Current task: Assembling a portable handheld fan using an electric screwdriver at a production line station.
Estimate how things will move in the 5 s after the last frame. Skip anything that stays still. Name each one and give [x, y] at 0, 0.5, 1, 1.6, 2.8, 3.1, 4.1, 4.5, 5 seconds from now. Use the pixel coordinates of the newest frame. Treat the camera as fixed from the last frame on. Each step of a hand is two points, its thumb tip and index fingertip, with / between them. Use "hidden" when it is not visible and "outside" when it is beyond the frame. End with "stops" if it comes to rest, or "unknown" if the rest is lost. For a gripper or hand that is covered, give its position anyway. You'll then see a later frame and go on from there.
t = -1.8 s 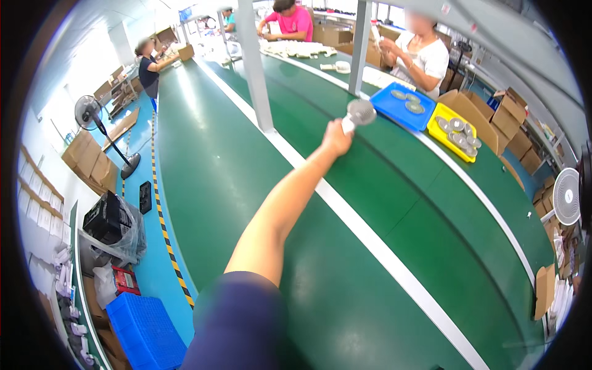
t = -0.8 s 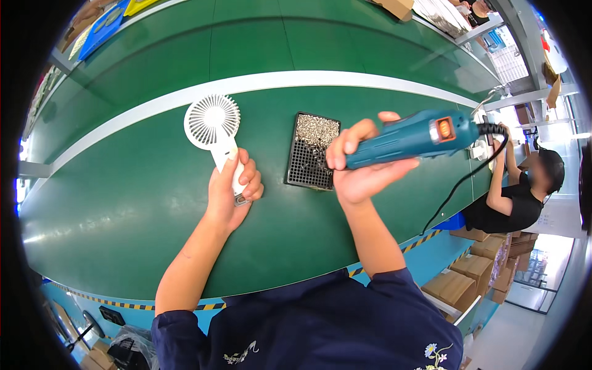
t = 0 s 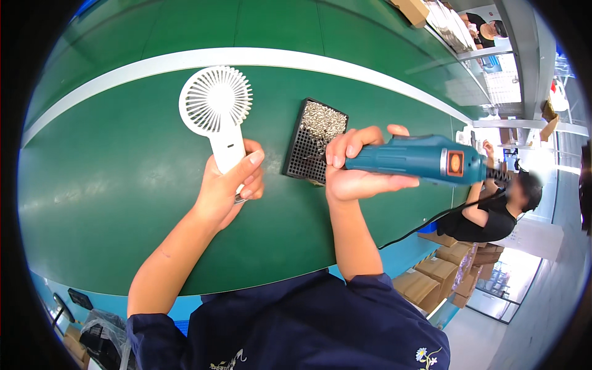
white handheld fan: [224, 128] [236, 135] [262, 132] [267, 130] [223, 133] [221, 135] [220, 132] [236, 135] [239, 149]
teal electric screwdriver: [407, 158] [406, 169] [409, 166] [400, 157] [370, 218] [364, 222] [413, 169] [413, 175] [396, 159]
left hand: [260, 154]/[257, 157] [279, 182]/[278, 156] [302, 179]/[294, 163] [304, 171]/[293, 162] [237, 135]/[253, 152] [235, 136]/[253, 152] [250, 145]/[251, 159] [281, 176]/[272, 158] [284, 193]/[273, 170]
right hand: [423, 188]/[392, 122] [444, 196]/[424, 129] [434, 181]/[406, 128] [430, 170]/[401, 124] [406, 253]/[373, 159] [400, 259]/[361, 162] [424, 201]/[400, 128] [439, 204]/[420, 138] [419, 180]/[390, 135]

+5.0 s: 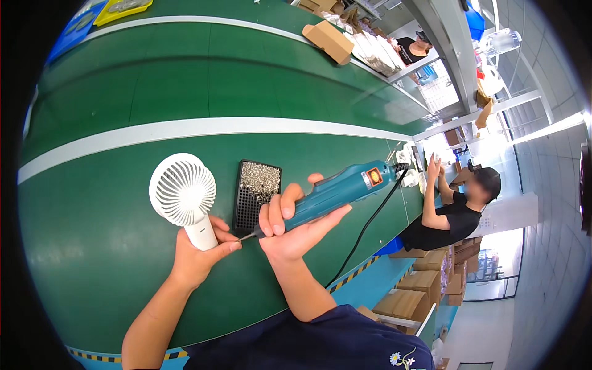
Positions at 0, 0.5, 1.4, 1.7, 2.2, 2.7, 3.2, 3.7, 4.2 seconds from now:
white handheld fan: [192, 213] [202, 215] [200, 202] [196, 208] [193, 209] [193, 209] [160, 204] [147, 200] [140, 200]
teal electric screwdriver: [326, 197] [315, 186] [334, 204] [340, 244] [326, 252] [321, 261] [279, 193] [223, 204] [216, 202]
left hand: [237, 245]/[224, 227] [239, 251]/[231, 232] [238, 234]/[236, 226] [213, 214]/[228, 230] [210, 212]/[220, 230] [208, 211]/[219, 230] [175, 206]/[198, 218] [145, 181]/[165, 197] [141, 185]/[160, 199]
right hand: [352, 209]/[315, 177] [341, 195]/[296, 170] [369, 213]/[326, 171] [377, 264]/[338, 205] [362, 274]/[302, 219] [344, 287]/[282, 235] [259, 212]/[252, 190] [193, 238]/[200, 221] [188, 236]/[194, 217]

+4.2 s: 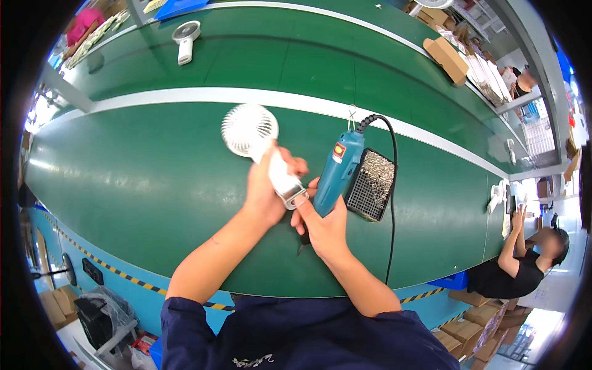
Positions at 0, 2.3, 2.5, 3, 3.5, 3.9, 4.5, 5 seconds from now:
white handheld fan: [186, 40] [208, 43] [234, 39] [350, 168] [336, 164] [328, 166] [322, 185] [322, 186]
teal electric screwdriver: [335, 178] hidden hidden [460, 207] [451, 201] [450, 203] [442, 220] [433, 218]
left hand: [268, 141]/[283, 159] [234, 58]/[227, 45] [252, 50]/[241, 48] [318, 184]/[317, 195] [325, 194]/[318, 198] [326, 196]/[319, 196] [343, 224]/[337, 202] [330, 200]/[334, 199]
right hand: [298, 198]/[309, 185] [488, 230]/[477, 230] [489, 224]/[478, 211] [469, 234]/[451, 175] [467, 224]/[446, 176] [468, 225]/[449, 179] [471, 238]/[450, 189] [463, 233]/[444, 191]

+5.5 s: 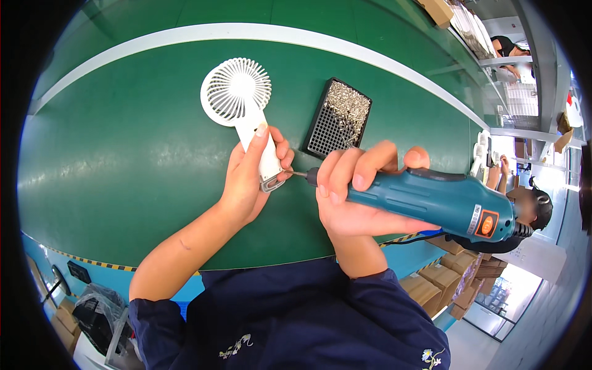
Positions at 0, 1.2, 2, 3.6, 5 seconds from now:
white handheld fan: [248, 118] [248, 119] [257, 124] [262, 124] [274, 124]
teal electric screwdriver: [416, 196] [440, 179] [403, 216] [431, 151] [431, 159]
left hand: [263, 124]/[279, 140] [255, 124]/[274, 143] [263, 129]/[278, 150] [306, 169]/[301, 144] [306, 153]/[309, 156]
right hand: [445, 231]/[422, 158] [460, 217]/[448, 141] [443, 254]/[418, 175] [474, 162]/[445, 122] [476, 182]/[446, 124]

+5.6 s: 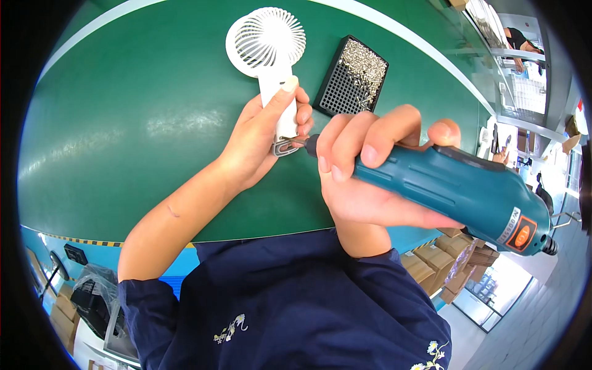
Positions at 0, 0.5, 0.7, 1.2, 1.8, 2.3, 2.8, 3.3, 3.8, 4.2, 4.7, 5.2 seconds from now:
white handheld fan: [274, 74] [273, 72] [259, 72] [235, 84] [226, 84] [204, 72] [494, 92] [502, 158] [493, 151] stops
teal electric screwdriver: [435, 185] [444, 176] [437, 152] [322, 122] [317, 122] [324, 119] [439, 142] [466, 177] [466, 182] [456, 185] [453, 190] [490, 121]
left hand: [293, 80]/[306, 102] [289, 79]/[304, 99] [270, 75]/[294, 91] [254, 68]/[269, 86] [248, 74]/[257, 98] [275, 76]/[282, 100] [218, 68]/[251, 65] [212, 61]/[240, 59] [180, 5]/outside unknown
right hand: [465, 236]/[458, 127] [478, 217]/[468, 115] [460, 170]/[409, 105] [277, 149]/[282, 148] [271, 145]/[269, 140] [283, 137]/[289, 123] [422, 132]/[416, 131] [467, 164]/[465, 164] [474, 174]/[469, 167] [467, 183]/[461, 173] [462, 189]/[457, 174] [502, 159]/[487, 83]

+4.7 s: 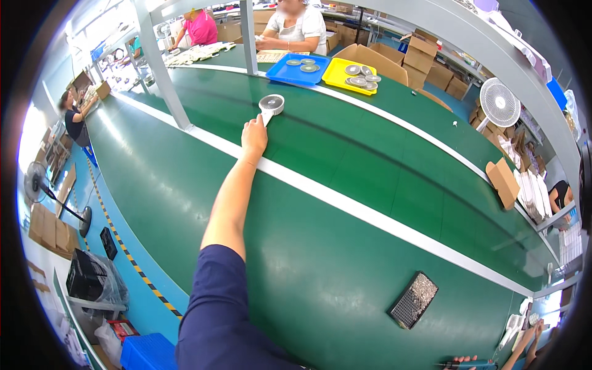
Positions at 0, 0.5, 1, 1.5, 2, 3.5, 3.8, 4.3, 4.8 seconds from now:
white handheld fan: [268, 111] [360, 234] [376, 290] [369, 287] [366, 292] [361, 289] [363, 287] stops
teal electric screwdriver: [472, 364] [487, 313] [474, 313] [475, 320] [454, 317] [428, 344] [442, 349] [473, 314] [472, 326]
left hand: [261, 129]/[256, 117] [326, 244]/[345, 234] [367, 308]/[363, 307] [368, 315]/[366, 305] [368, 330]/[369, 311] [356, 287]/[360, 301] [357, 287]/[360, 301] [357, 290]/[359, 301] [368, 320]/[367, 309]
right hand: [480, 363]/[479, 352] [491, 334]/[492, 287] [476, 331]/[473, 289] [486, 339]/[484, 298] [476, 328]/[463, 294] outside/[416, 321] outside/[451, 320] [480, 332]/[473, 292] [488, 343]/[483, 304]

